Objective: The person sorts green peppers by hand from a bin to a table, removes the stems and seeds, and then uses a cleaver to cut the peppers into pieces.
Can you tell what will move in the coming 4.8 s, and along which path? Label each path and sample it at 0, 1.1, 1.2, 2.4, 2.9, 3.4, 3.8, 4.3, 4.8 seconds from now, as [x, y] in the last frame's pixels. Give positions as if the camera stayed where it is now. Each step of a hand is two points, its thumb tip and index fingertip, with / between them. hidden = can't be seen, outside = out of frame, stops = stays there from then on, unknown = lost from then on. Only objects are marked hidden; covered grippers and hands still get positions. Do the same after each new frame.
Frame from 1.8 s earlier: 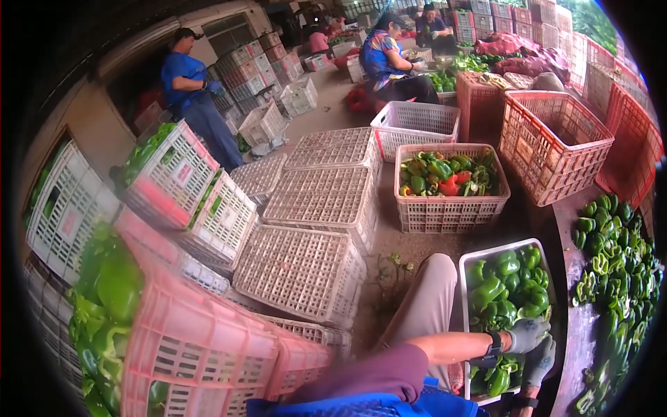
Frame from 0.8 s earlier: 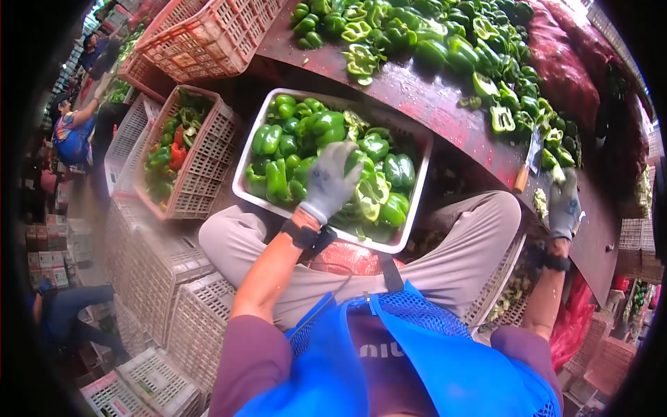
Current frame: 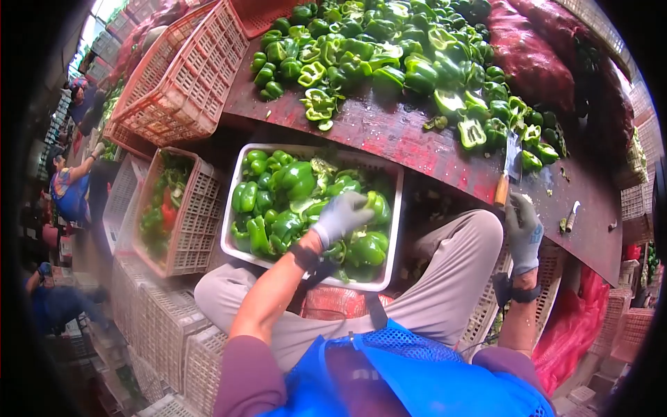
green pepper half: [449, 103] [449, 103] [449, 103] [359, 178] [347, 167] [363, 173] [363, 174] hidden hidden
green pepper half: [471, 133] [471, 133] [471, 133] [471, 133] [471, 133] [471, 133] [474, 108] [380, 181] [351, 216]
left hand: [370, 213]/[364, 211] [337, 173]/[326, 171] [336, 174]/[328, 169] [353, 173]/[376, 170] [356, 178]/[343, 148] [370, 198]/[377, 171] [375, 204]/[377, 175] [388, 190]/[381, 171] [355, 232]/[360, 212]
right hand: [512, 206]/[515, 194] [462, 137]/[460, 126] [461, 118]/[455, 109] [375, 195]/[373, 182] [472, 149]/[464, 145] [503, 175]/[500, 156] [462, 128]/[463, 125] [391, 177]/[396, 171] [358, 215]/[362, 207]

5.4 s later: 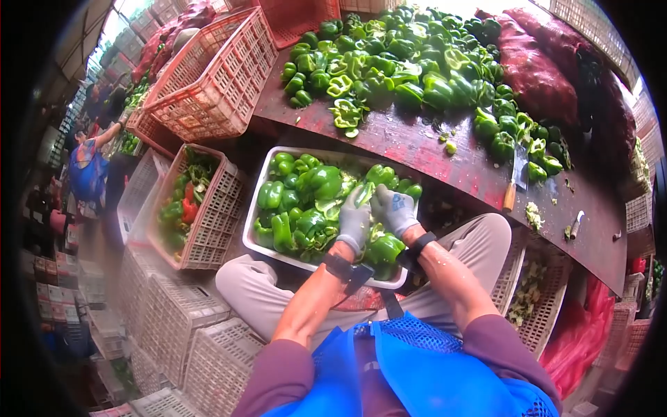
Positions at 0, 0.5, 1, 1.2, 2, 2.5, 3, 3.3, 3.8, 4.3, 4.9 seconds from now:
green pepper half: [364, 195] [345, 167] hidden hidden hidden hidden hidden hidden hidden hidden hidden
green pepper half: [438, 92] [438, 92] [438, 92] [438, 92] [401, 112] [376, 167] [360, 188] [346, 193] [319, 184] [319, 184] hidden
left hand: [366, 208]/[362, 187] [353, 185]/[353, 164] [356, 182]/[355, 172] [356, 182]/[356, 172] [363, 138]/[372, 140] [379, 181]/[370, 153] [361, 202]/[367, 184] [343, 210]/[355, 198] [294, 197]/[284, 171] [298, 183]/[289, 165] [322, 170]/[318, 151]
right hand: [373, 198]/[381, 197] [490, 162]/[491, 161] [533, 212]/[540, 191] [461, 128]/[456, 98] [410, 124]/[406, 98] [380, 181]/[392, 150] [370, 204]/[370, 177] [367, 200]/[360, 178] [507, 187]/[506, 163] [500, 166]/[498, 145] [325, 168]/[328, 148]

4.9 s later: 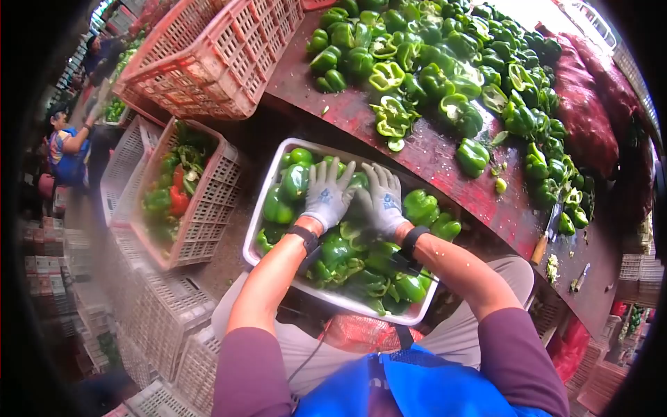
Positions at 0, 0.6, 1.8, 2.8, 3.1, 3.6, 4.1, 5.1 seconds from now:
left hand: [352, 186]/[349, 159] [350, 181]/[351, 159] [364, 257]/[361, 228] [311, 235]/[294, 214] [312, 234]/[295, 211] stops
right hand: [359, 187]/[365, 161] [358, 166]/[365, 161] [369, 248]/[369, 224] [327, 170]/[332, 146] [275, 157]/[277, 134] [262, 173]/[263, 152] [310, 256]/[305, 229] [467, 173]/[476, 139]

